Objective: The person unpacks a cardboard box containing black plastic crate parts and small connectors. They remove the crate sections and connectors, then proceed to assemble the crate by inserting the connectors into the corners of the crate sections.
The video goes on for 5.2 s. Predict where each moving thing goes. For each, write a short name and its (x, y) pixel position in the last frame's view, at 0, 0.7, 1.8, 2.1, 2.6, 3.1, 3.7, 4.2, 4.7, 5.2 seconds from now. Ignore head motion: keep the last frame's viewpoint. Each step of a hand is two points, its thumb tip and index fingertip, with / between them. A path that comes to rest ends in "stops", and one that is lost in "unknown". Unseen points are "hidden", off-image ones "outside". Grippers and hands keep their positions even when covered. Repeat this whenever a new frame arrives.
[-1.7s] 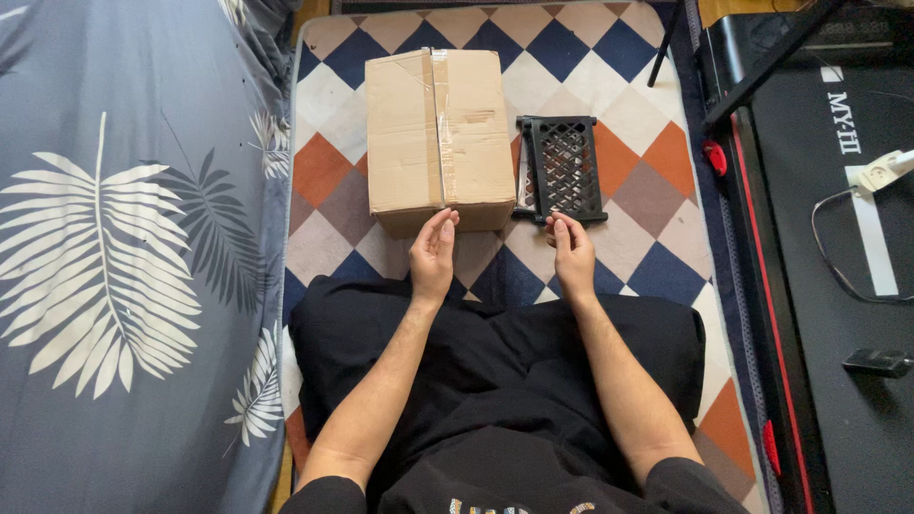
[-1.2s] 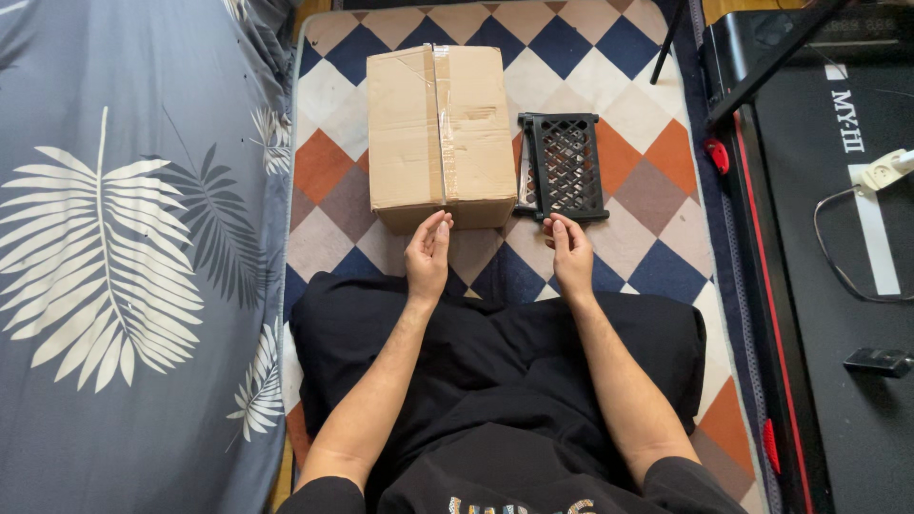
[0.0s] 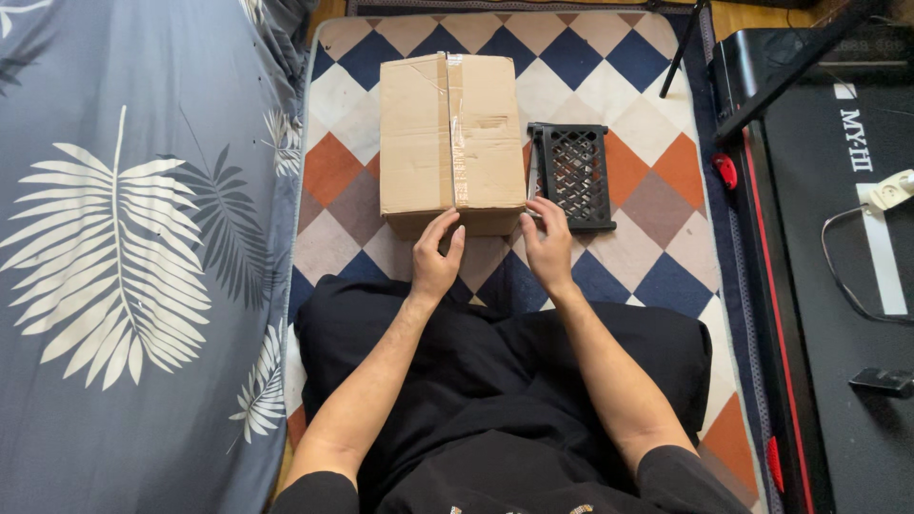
cardboard box: (451, 143) (443, 132) (449, 140) (447, 133) (442, 143) (451, 149) (435, 128) (431, 117) (436, 127) (430, 125)
left hand: (460, 230)/(456, 215) (436, 218)/(431, 198) (391, 184)/(377, 177) (406, 146)/(387, 128) (408, 208)/(390, 209) (425, 240)/(386, 199) (420, 227)/(397, 191) (422, 223)/(404, 196) (419, 224)/(399, 195) (420, 223)/(392, 194)
right hand: (524, 217)/(528, 204) (465, 198)/(474, 173) (527, 210)/(515, 215) (545, 200)/(549, 193) (549, 144)/(551, 138) (509, 119)/(501, 105) (512, 52)/(509, 46) unknown

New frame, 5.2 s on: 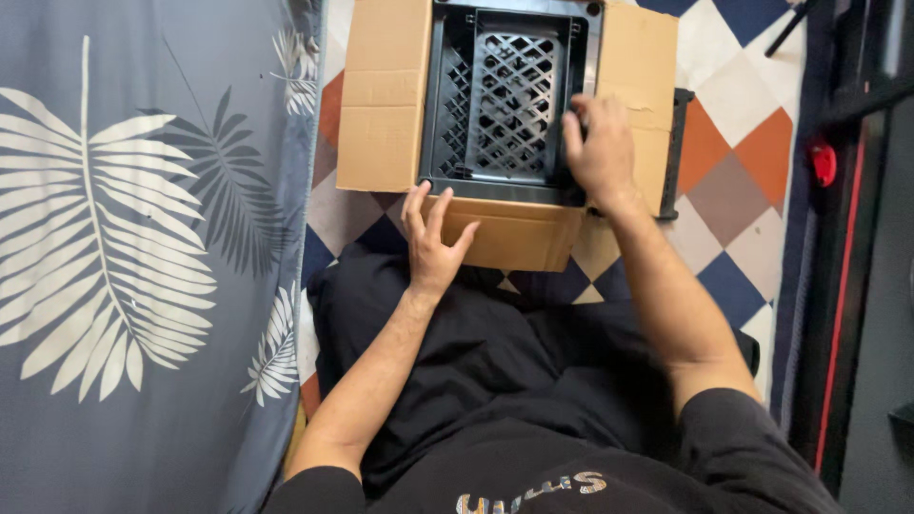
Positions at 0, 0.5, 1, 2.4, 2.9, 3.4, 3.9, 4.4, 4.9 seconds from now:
cardboard box: (510, 109) (520, 117) (520, 119) (512, 121) (519, 129) (513, 130) (502, 131) (499, 133) (507, 138)
small black lattice tray: (514, 97) (520, 102) (591, 94) (693, 173) (693, 173) (686, 155) (679, 173) stops
small black tray of connectors: hidden hidden (521, 140) (521, 140) (521, 140) (521, 140) (521, 140) (500, 138) (506, 136)
left hand: (475, 226)/(449, 191) (465, 222)/(441, 196) (456, 220)/(440, 196) (442, 209)/(412, 183) (441, 224)/(410, 198) (431, 228)/(407, 204) (415, 213)/(388, 198) stops
right hand: (570, 119)/(577, 104) (557, 145)/(572, 142) (644, 127)/(647, 122) (566, 241)/(588, 212) (581, 258)/(597, 233) (680, 180)/(693, 166) (585, 200)/(586, 186) (542, 159)/(548, 158) (554, 157)/(556, 145)

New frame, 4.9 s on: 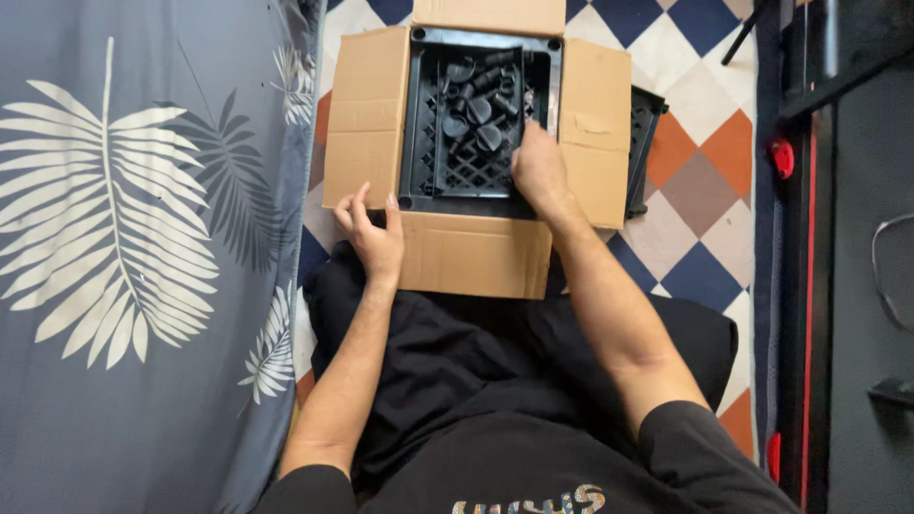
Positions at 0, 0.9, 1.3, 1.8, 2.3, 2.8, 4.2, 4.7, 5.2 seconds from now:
cardboard box: (481, 128) (467, 138) (416, 134) (414, 135) (414, 131) (426, 133) (438, 142) (439, 138) (427, 138)
small black lattice tray: (643, 146) (643, 146) (643, 146) (611, 129) (590, 118) hidden hidden hidden hidden
small black tray of connectors: (480, 123) (697, 157) (636, 151) (649, 144) (645, 142) (657, 133) stops
large black lattice basket: (480, 123) (480, 123) (480, 123) (480, 123) (480, 123) (480, 123) (556, 106) (713, 163) (804, 174)
left hand: (393, 200)/(367, 187) (379, 156)/(375, 170) (331, 156)/(326, 162) (333, 157)/(324, 161) (334, 156)/(328, 169) (363, 153)/(339, 152) (431, 137)/(427, 141) (359, 157)/(336, 139) (341, 155)/(338, 150)
right hand: (526, 148)/(527, 137) (724, 189)/(732, 170) (661, 184)/(669, 168) (563, 158)/(561, 130) (564, 172)/(558, 152) (537, 143)/(530, 133) (632, 159)/(637, 143) (764, 201)/(768, 188) (870, 232)/(896, 215)

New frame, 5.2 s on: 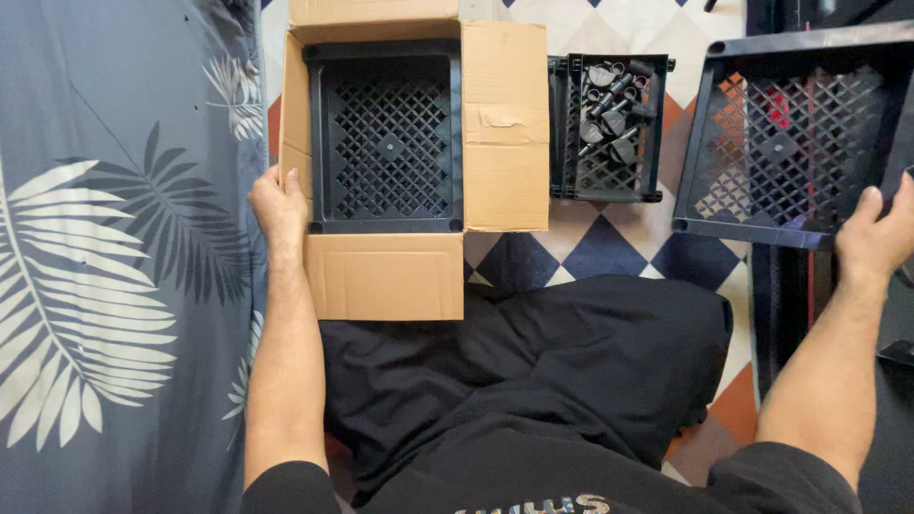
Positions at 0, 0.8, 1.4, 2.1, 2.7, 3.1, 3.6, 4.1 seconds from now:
cardboard box: (384, 140) (358, 132) (334, 126) (305, 140) (330, 149) stops
large black lattice basket: (793, 140) (675, 150) (627, 137) (618, 154) stops
large black lattice basket: (386, 140) (386, 140) (386, 140) (329, 126) (308, 142) (329, 141) (654, 97) (699, 173)
small black lattice tray: hidden hidden hidden hidden hidden hidden (363, 154) (383, 148)
left hand: (294, 169)/(291, 164) (264, 161)/(262, 157) (247, 165)/(233, 153) (426, 170)/(421, 173) (419, 177)/(400, 172) (437, 212)/(427, 168) (321, 153)/(314, 144) (435, 168)/(420, 168)
right hand: (870, 196)/(899, 175) (733, 177)/(739, 163) (684, 166)/(707, 148) (413, 150)/(397, 129) (392, 147)/(415, 119) (423, 141)/(452, 107) (728, 146)/(738, 123) (766, 187)/(789, 171)

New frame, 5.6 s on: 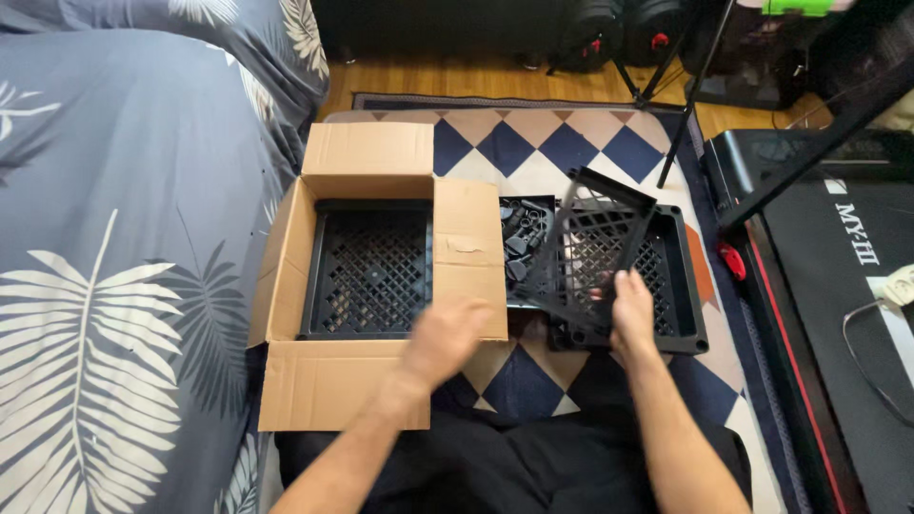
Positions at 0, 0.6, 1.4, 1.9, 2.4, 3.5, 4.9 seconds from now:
cardboard box: (367, 263) (367, 263) (367, 263) (362, 226) (352, 242) (351, 249) (358, 242)
small black lattice tray: (588, 251) (536, 225) stops
large black lattice basket: (371, 271) (380, 242) (380, 240) (376, 235) (366, 243) (542, 190) (648, 240)
left hand: (484, 315)/(479, 308) (332, 256)/(327, 255) (364, 258)/(347, 261) (357, 275)/(355, 282) (328, 278)/(316, 266) (333, 305)/(327, 298) (337, 302)/(334, 312)
right hand: (619, 269)/(608, 262) (559, 230)/(572, 220) (428, 271)/(416, 262) (397, 300)/(401, 300) (362, 307)/(389, 302) (570, 325)/(571, 300) (516, 286)/(508, 270)

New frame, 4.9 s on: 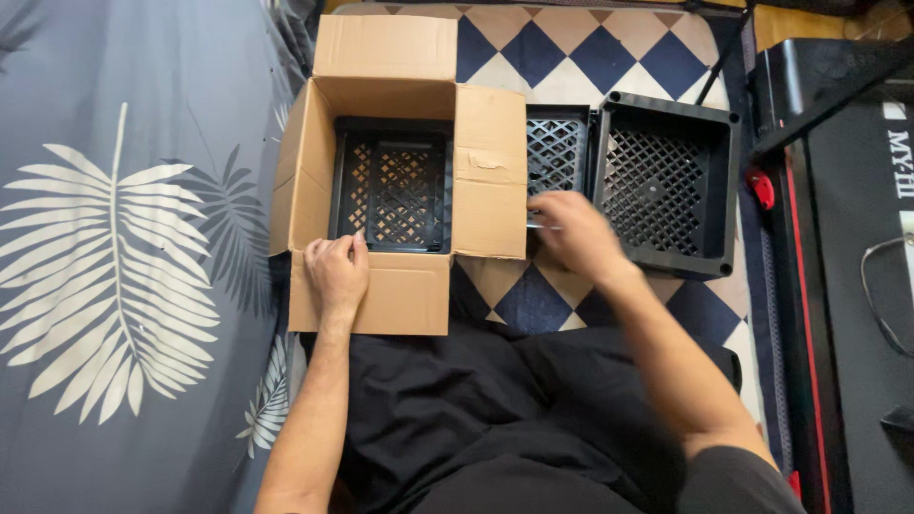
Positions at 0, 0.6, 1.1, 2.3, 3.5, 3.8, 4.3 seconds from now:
cardboard box: (383, 174) (383, 170) (387, 166) (404, 180) (393, 177) (393, 177) (384, 175)
small black lattice tray: (404, 193) (409, 188) (398, 164) (633, 197) (571, 160) (564, 152) (564, 152)
left hand: (360, 236)/(356, 247) (361, 235)/(358, 241) (346, 202)/(348, 206) (541, 257)/(532, 230) (369, 188)/(361, 190) (362, 198)/(350, 199) (444, 259)/(422, 256)
right hand: (542, 222)/(535, 206) (367, 238)/(359, 221) (359, 212)/(376, 204) (674, 235)/(664, 220) (565, 187)/(580, 168) (464, 274)/(464, 224) (457, 274)/(457, 235)

